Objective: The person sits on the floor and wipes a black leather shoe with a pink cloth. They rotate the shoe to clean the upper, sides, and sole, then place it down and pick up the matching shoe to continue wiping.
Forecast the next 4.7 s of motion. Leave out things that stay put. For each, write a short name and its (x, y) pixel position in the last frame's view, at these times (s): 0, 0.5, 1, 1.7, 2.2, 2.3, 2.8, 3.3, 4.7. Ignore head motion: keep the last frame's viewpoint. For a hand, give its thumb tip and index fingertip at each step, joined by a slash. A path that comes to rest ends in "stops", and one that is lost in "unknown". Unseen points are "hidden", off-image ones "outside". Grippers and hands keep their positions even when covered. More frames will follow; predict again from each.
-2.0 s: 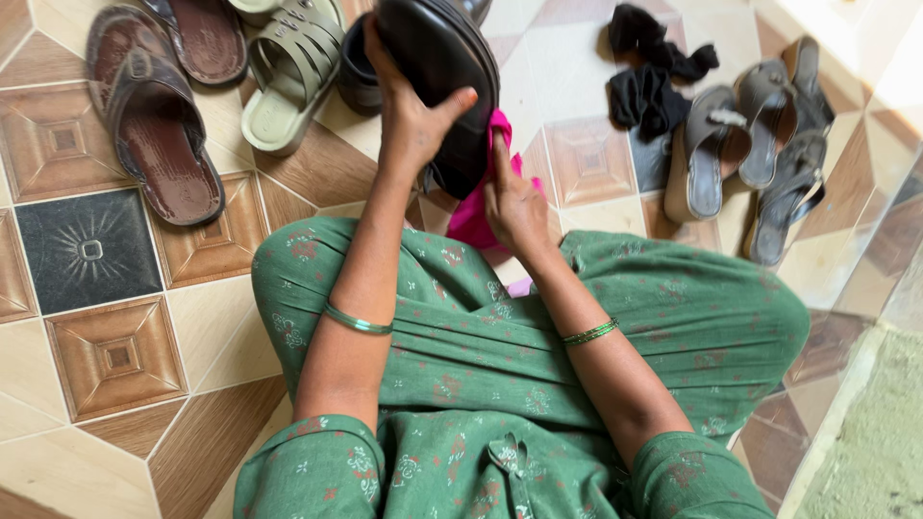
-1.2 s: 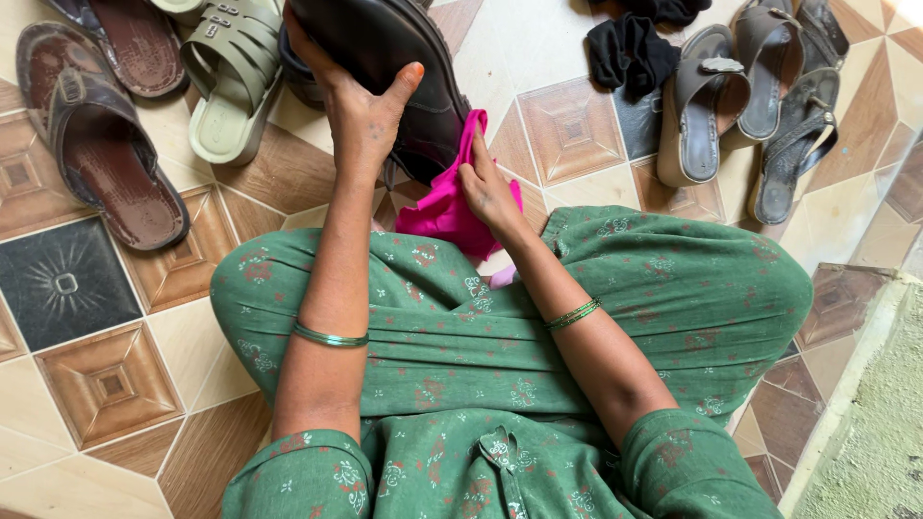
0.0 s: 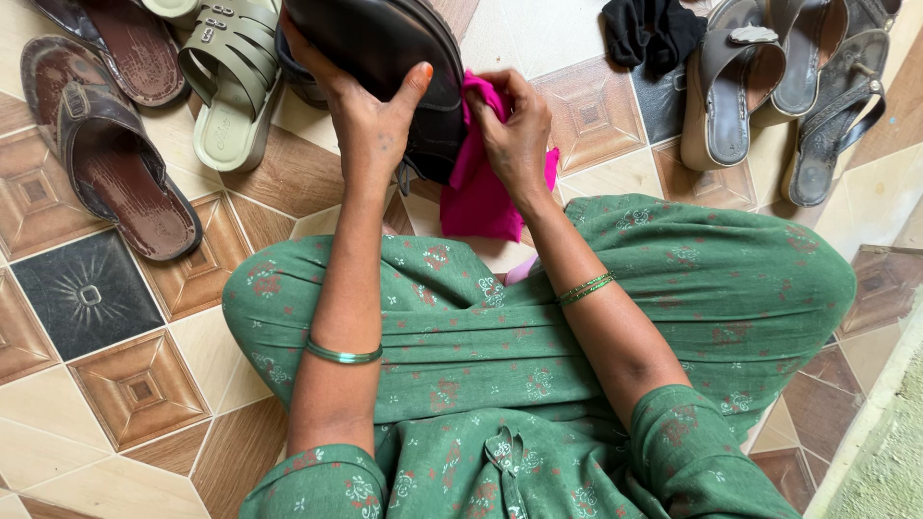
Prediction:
black leather lace-up shoe: (404, 65) (406, 66) (408, 63) (405, 59) (400, 64) (399, 63) (405, 62) (397, 58) (365, 43)
pink cloth: (483, 180) (489, 186) (475, 172) (492, 189) (485, 194) (486, 196) (486, 193) (476, 191) (433, 156)
left hand: (430, 67)/(291, 19) (429, 74)/(291, 18) (434, 78)/(297, 21) (428, 69)/(290, 15) (411, 65)/(278, 26) (414, 67)/(282, 24) (414, 58)/(280, 13) (414, 49)/(273, 7) (428, 73)/(281, 6)
right hand: (475, 90)/(479, 78) (476, 91)/(479, 78) (469, 94)/(469, 75) (493, 128)/(491, 112) (493, 114)/(488, 94) (493, 120)/(488, 102) (497, 111)/(494, 94) (483, 109)/(474, 90) (436, 56)/(441, 33)

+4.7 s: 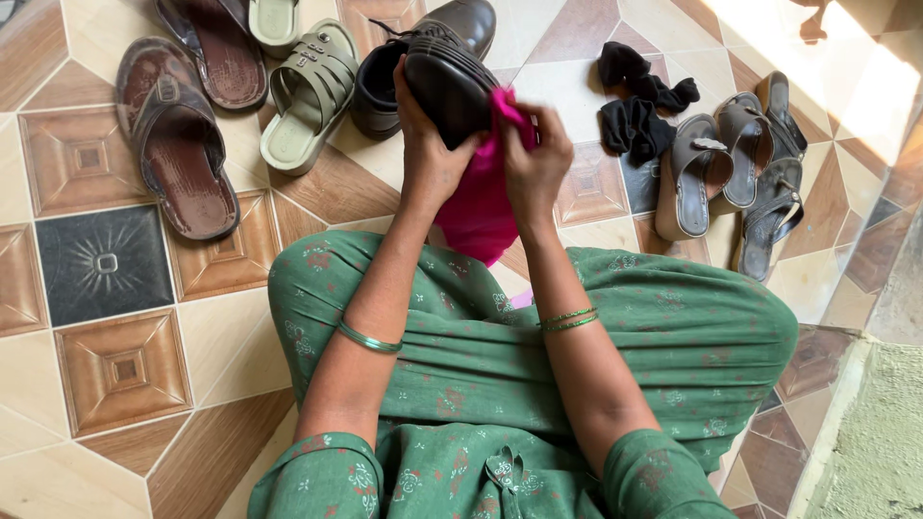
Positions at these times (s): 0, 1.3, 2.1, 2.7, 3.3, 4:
black leather lace-up shoe: (447, 98) (458, 102) (442, 90) (446, 95) (470, 100) (465, 98)
pink cloth: (483, 187) (483, 212) (481, 189) (486, 200) (491, 208) (492, 199)
left hand: (486, 129)/(394, 61) (488, 133)/(390, 55) (478, 114)/(371, 55) (476, 101)/(363, 59) (502, 125)/(407, 49) (494, 122)/(403, 59)
right hand: (503, 114)/(510, 100) (505, 158)/(507, 145) (496, 132)/(501, 114) (508, 153)/(505, 136) (522, 144)/(525, 129) (518, 129)/(520, 117)

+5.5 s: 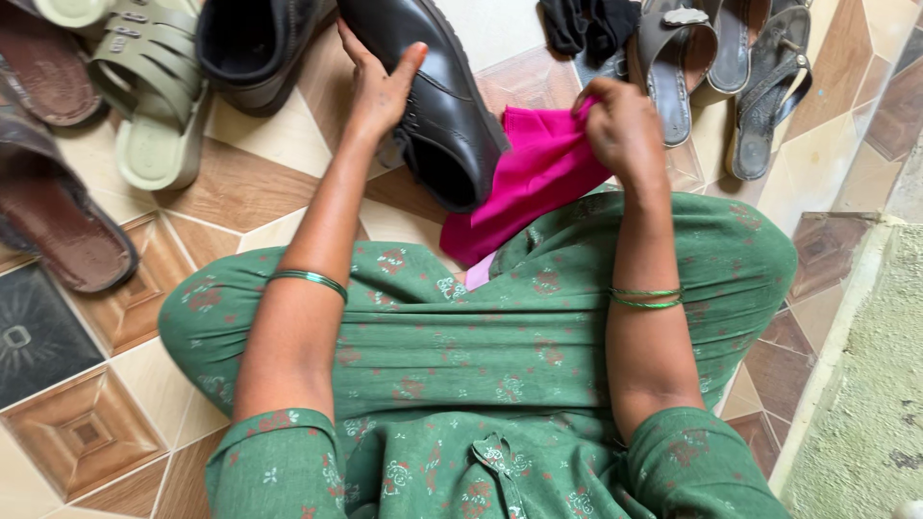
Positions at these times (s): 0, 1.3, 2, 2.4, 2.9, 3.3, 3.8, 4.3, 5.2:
black leather lace-up shoe: (430, 98) (449, 84) (424, 81) (429, 85) (445, 95) (444, 83) (446, 87) (448, 85) (435, 72)
pink cloth: (531, 170) (627, 119) (547, 134) (501, 136) (505, 143) (483, 160) (516, 144) (521, 160) (513, 108)
left hand: (423, 43)/(334, 8) (496, 164)/(489, 134) (443, 169)/(446, 138) (430, 105)/(420, 69) (426, 84)/(444, 63) (426, 94)/(422, 45) (428, 90)/(430, 48) (431, 99)/(412, 46) (421, 90)/(403, 57)
right hand: (601, 104)/(580, 102) (694, 63)/(711, 63) (580, 52)/(589, 62) (487, 99)/(483, 80) (494, 109)/(478, 91) (493, 154)/(463, 139) (500, 110)/(473, 101) (524, 134)/(488, 127) (511, 59)/(503, 35)

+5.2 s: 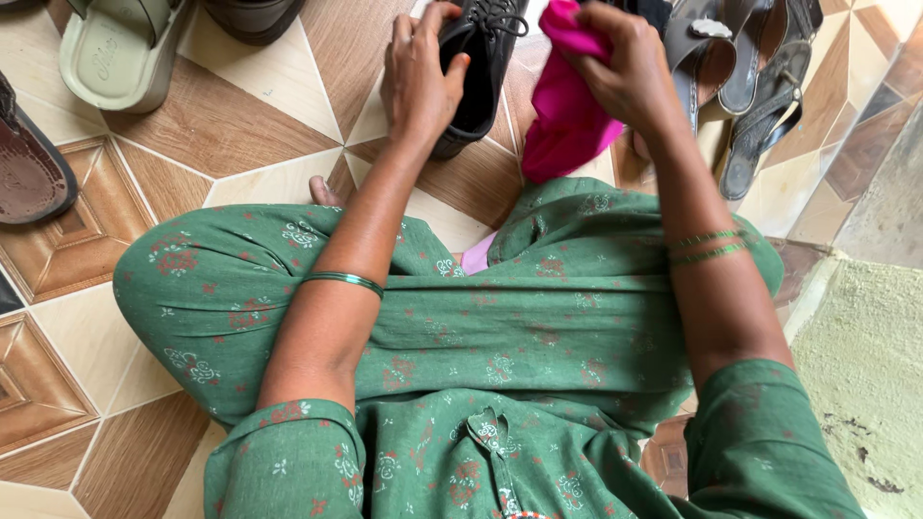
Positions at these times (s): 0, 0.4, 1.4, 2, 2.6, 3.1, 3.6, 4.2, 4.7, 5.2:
black leather lace-up shoe: (483, 43) (475, 44) (480, 54) (480, 60) (484, 62) (493, 70) (495, 70) (489, 45) (494, 46) (486, 38)
pink cloth: (565, 104) (539, 99) (527, 122) (578, 99) (575, 101) (534, 133) (561, 115) (550, 136) (544, 134) (553, 114)
left hand: (463, 59)/(452, 17) (454, 59)/(459, 23) (457, 35)/(459, 25) (471, 57)/(452, 27) (471, 56)/(465, 44) (480, 74)/(480, 64) (464, 94)/(490, 58) (479, 105)/(485, 43) (477, 119)/(480, 48) (473, 119)/(476, 52)
right hand: (576, 50)/(575, 21) (512, 22)/(521, 9) (530, 93)/(518, 60) (494, 75)/(487, 65) (486, 86)/(480, 79) (502, 115)/(508, 107) (508, 144)/(503, 133) (520, 115)/(498, 91) (504, 125)/(486, 107) (470, 98)/(473, 82)

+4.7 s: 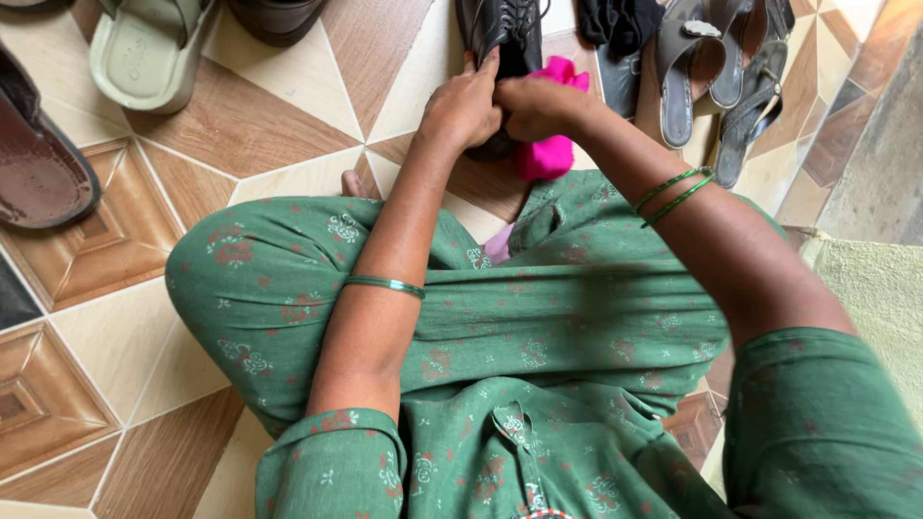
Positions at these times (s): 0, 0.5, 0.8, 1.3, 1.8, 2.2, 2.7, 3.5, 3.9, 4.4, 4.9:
black leather lace-up shoe: (502, 43) (496, 36) (504, 39) (517, 41) (524, 32) (525, 31) (526, 16) (533, 24) (530, 14) (511, 47) (499, 58)
pink cloth: (551, 127) (555, 107) (554, 109) (544, 141) (544, 137) (546, 139) (541, 114) (579, 121) (574, 98) (549, 106) (561, 95)
left hand: (487, 114)/(487, 45) (484, 114)/(485, 50) (496, 124)/(492, 54) (506, 152)/(509, 47) (524, 148)/(492, 47) (496, 139)/(507, 53) (487, 128)/(478, 37) (518, 144)/(527, 106) (500, 133)/(503, 62) (489, 110)/(480, 83) (476, 114)/(475, 91)
right hand: (512, 119)/(493, 103) (474, 95)/(476, 78) (513, 105)/(514, 98) (518, 122)/(497, 96) (521, 99)/(515, 80) (529, 117)/(528, 107) (530, 58)/(517, 60) (608, 84)/(610, 69) (583, 32)/(603, 17) (556, 46)/(558, 31) (564, 47)/(577, 8)

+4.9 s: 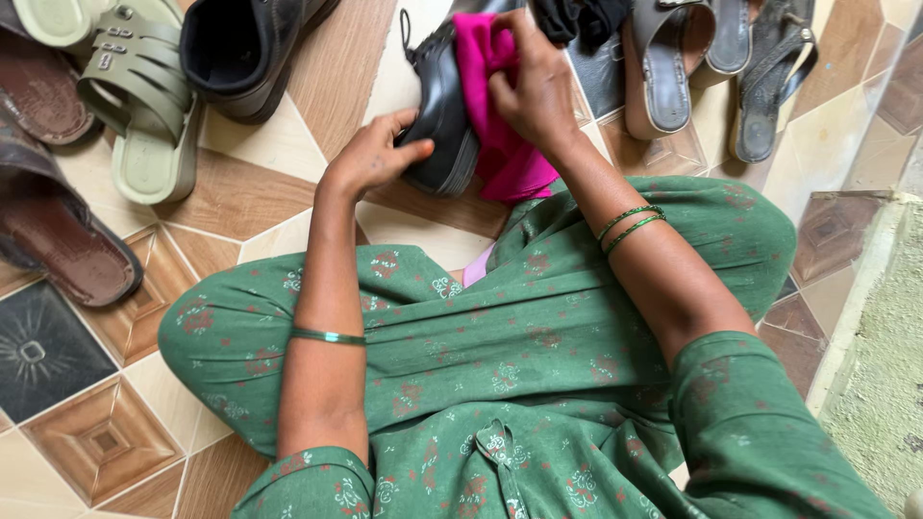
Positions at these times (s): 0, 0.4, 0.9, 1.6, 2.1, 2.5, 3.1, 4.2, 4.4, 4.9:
black leather lace-up shoe: (447, 87) (441, 87) (423, 88) (444, 93) (446, 72) (434, 101) (445, 115) (438, 118) (445, 118) (455, 108)
pink cloth: (502, 115) (496, 122) (476, 126) (501, 130) (502, 137) (517, 127) (517, 135) (510, 138) (501, 140) (518, 146)
left hand: (434, 146)/(434, 122) (443, 124)/(407, 103) (422, 101)/(399, 95) (408, 96)/(388, 73) (459, 160)/(410, 46) (429, 179)/(403, 75) (452, 193)/(422, 86) (436, 180)/(404, 85) stops
right hand: (494, 68)/(494, 28) (488, 56)/(486, 18) (457, 85)/(464, 48) (510, 47)/(505, 29) (491, 58)/(482, 51) (447, 122)/(437, 106) (522, 41)/(511, 31) (471, 154)/(456, 137) (507, 89)/(491, 78) (491, 126)/(477, 119)

